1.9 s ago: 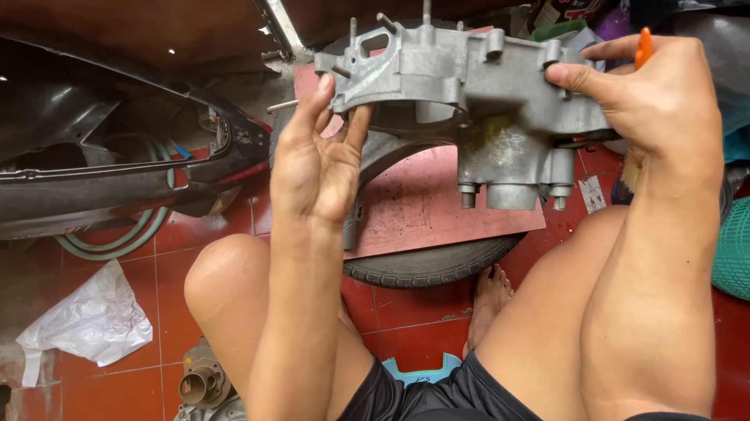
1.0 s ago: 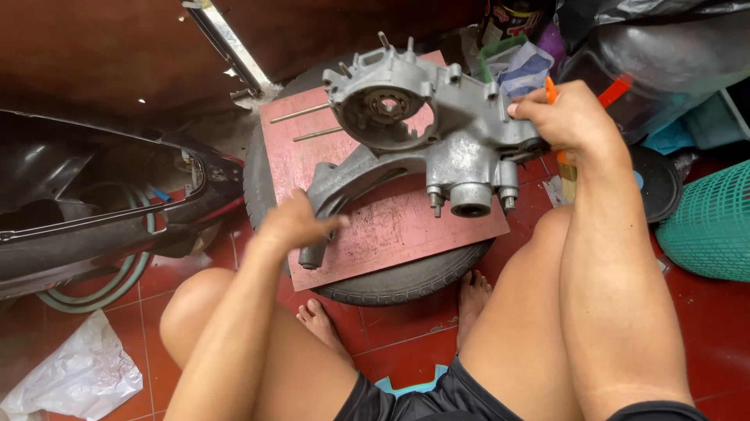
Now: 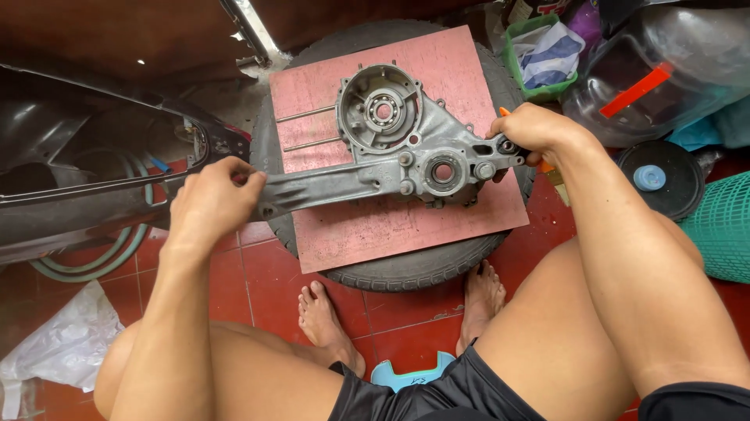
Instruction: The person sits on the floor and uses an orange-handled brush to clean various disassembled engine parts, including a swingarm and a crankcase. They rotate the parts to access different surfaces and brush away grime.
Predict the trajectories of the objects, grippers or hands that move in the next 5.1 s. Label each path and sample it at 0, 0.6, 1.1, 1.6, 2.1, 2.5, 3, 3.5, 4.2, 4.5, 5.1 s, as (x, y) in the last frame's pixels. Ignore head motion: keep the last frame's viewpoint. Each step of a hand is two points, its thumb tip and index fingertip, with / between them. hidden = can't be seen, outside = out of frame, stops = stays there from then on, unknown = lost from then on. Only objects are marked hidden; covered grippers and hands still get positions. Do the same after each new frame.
grey metal crankcase with swingarm: (393, 152) (378, 154) stops
orange-handled paintbrush: (527, 143) (556, 185) (567, 193) (559, 138) (560, 212) (565, 167) (538, 204) (531, 225) (508, 219) (511, 220) (503, 224)
left hand: (259, 177)/(254, 177) (294, 140)/(285, 124) (475, 177)/(485, 159) (481, 175)/(482, 163) (482, 177)/(480, 164) (477, 176)/(482, 165) (475, 176)/(486, 164) (483, 177)/(480, 165) (477, 179)/(482, 163) (474, 178)/(476, 162) (476, 181)/(474, 159)
right hand: (493, 136)/(500, 146) (523, 172)/(524, 149) (537, 169)/(522, 168) (545, 123)/(559, 131) (564, 211)/(566, 213) (545, 185)/(543, 178) (531, 220)/(521, 218) (525, 220)/(518, 223) (502, 218)/(495, 218) (507, 219)/(502, 222) (492, 222)/(491, 223)

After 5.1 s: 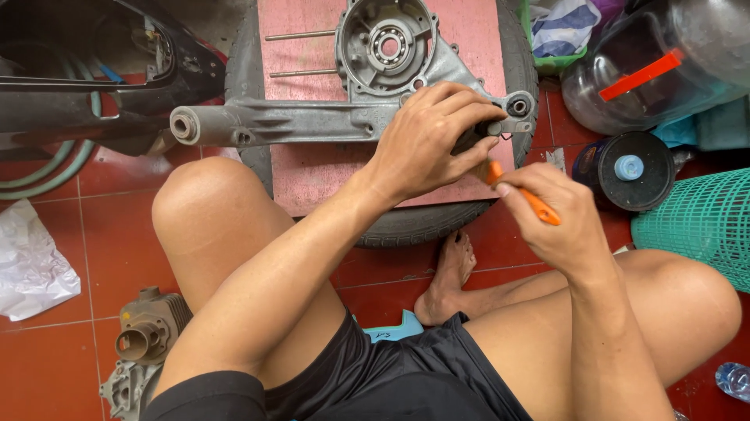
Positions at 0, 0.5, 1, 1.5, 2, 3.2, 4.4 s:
orange-handled paintbrush: (513, 191) (600, 164) (573, 142) (478, 139) (435, 121) (341, 82) (325, 95)
left hand: (498, 139)/(500, 114) (483, 136)/(495, 116) (466, 145)/(479, 86) (415, 149)/(417, 82) (405, 152)/(408, 85) (356, 214)/(359, 214) (382, 221)/(373, 208)
right hand: (502, 187)/(500, 187) (616, 146)/(594, 169) (549, 135)/(557, 128) (460, 138)/(466, 142) (416, 116)/(423, 113) (338, 96)/(345, 87) (310, 104)/(316, 103)

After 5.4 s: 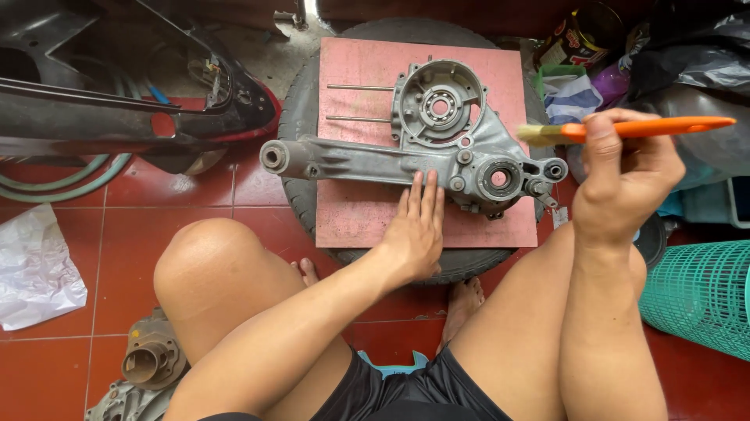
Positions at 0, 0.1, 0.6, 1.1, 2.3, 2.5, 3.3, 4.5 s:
orange-handled paintbrush: (615, 130) (613, 143) (524, 157) (490, 225) (560, 205) (574, 200) (628, 179) (622, 182)
left hand: (444, 268)/(444, 191) (449, 281)/(437, 233) (453, 170)/(467, 140) (452, 165)/(475, 142) (489, 210)/(494, 154) (500, 203)/(494, 156) (509, 197)/(496, 186) (512, 204)/(492, 187)
right hand: (600, 112)/(592, 121) (595, 123)/(594, 135) (508, 152)/(507, 150) (469, 213)/(490, 235) (548, 172)/(544, 202) (568, 165)/(556, 189) (637, 148)/(606, 168) (625, 150)/(598, 162)

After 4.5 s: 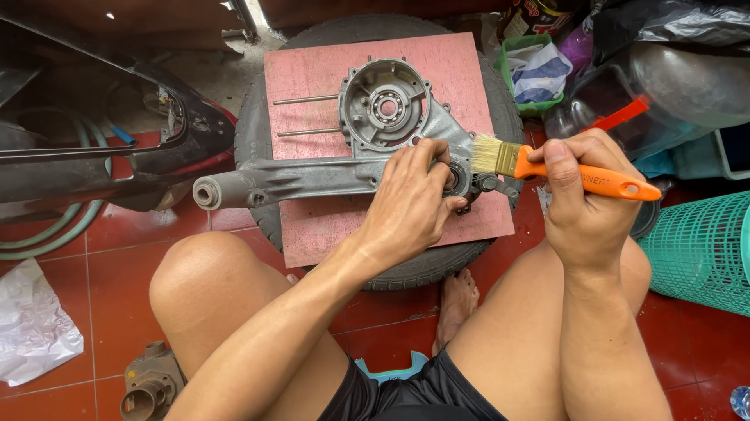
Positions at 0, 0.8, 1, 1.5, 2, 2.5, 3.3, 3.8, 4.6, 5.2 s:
orange-handled paintbrush: (560, 172) (491, 209) (575, 182) (572, 183) (579, 164) (580, 187) (547, 215) (536, 226) (533, 212) (628, 181)
left hand: (464, 203)/(442, 189) (442, 226)/(448, 146) (463, 216)/(452, 152) (461, 207)/(452, 147) (501, 188)/(484, 178) (488, 196)/(502, 160) (490, 192)/(502, 184) (481, 198)/(490, 166) (487, 194)/(490, 178) (500, 191)/(481, 183)
right hand: (556, 139)/(535, 153) (470, 186)/(471, 198) (566, 148)/(562, 180) (553, 155)/(553, 181) (561, 155)/(562, 159) (561, 169)/(548, 180) (524, 203)/(522, 227) (517, 228)/(512, 233) (510, 215)/(508, 217) (619, 160)/(600, 173)

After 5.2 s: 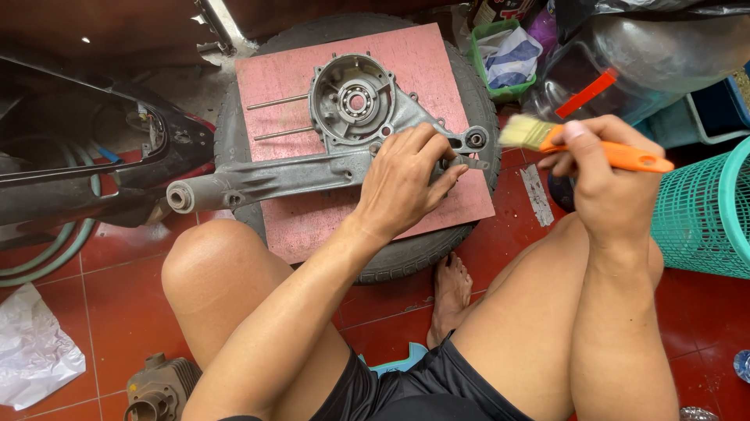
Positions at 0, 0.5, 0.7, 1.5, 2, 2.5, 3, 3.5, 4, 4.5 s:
orange-handled paintbrush: (582, 145) (564, 148) (539, 158) (493, 209) (527, 172) (519, 188) (529, 188) (556, 140) (510, 104) (540, 137)
left hand: (464, 167)/(445, 161) (462, 169)/(447, 165) (457, 171)/(465, 162) (459, 171)/(462, 159) (449, 187)/(450, 141) (435, 182)/(460, 141) (436, 181)/(459, 142) (462, 173)/(452, 152) (438, 175)/(447, 140) (452, 168)/(458, 153)
right hand: (572, 125)/(557, 140) (555, 128)/(542, 148) (523, 146)/(517, 158) (476, 217)/(474, 221) (517, 156)/(505, 178) (498, 178)/(496, 203) (505, 169)/(503, 201) (544, 131)/(551, 121) (490, 98)/(488, 107) (523, 130)/(517, 143)

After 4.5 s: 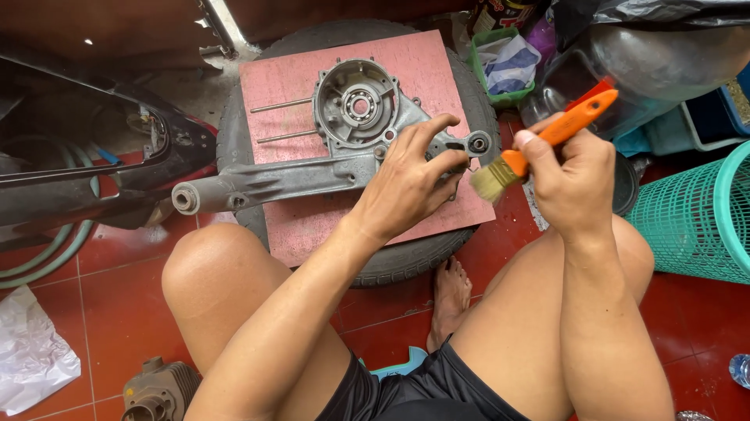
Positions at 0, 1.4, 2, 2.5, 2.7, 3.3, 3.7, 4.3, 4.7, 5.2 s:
orange-handled paintbrush: (544, 141) (554, 144) (553, 158) (510, 168) (532, 174) (570, 154) (560, 172) (538, 177) (597, 135) (569, 145)
left hand: (456, 172)/(463, 157) (460, 178)/(466, 161) (471, 170)/(449, 164) (466, 172)/(451, 161) (451, 179)/(467, 159) (458, 175)/(463, 160) (448, 180)/(461, 148) (440, 177)/(457, 149) (461, 172)/(465, 157) (460, 180)/(450, 151)
right hand: (527, 134)/(521, 147) (533, 130)/(522, 136) (534, 142)/(539, 156) (498, 166)/(498, 164) (507, 169)/(501, 170) (557, 137)/(562, 146) (538, 163)/(543, 172) (516, 167)/(521, 172) (585, 122)/(589, 125) (569, 122)/(544, 142)

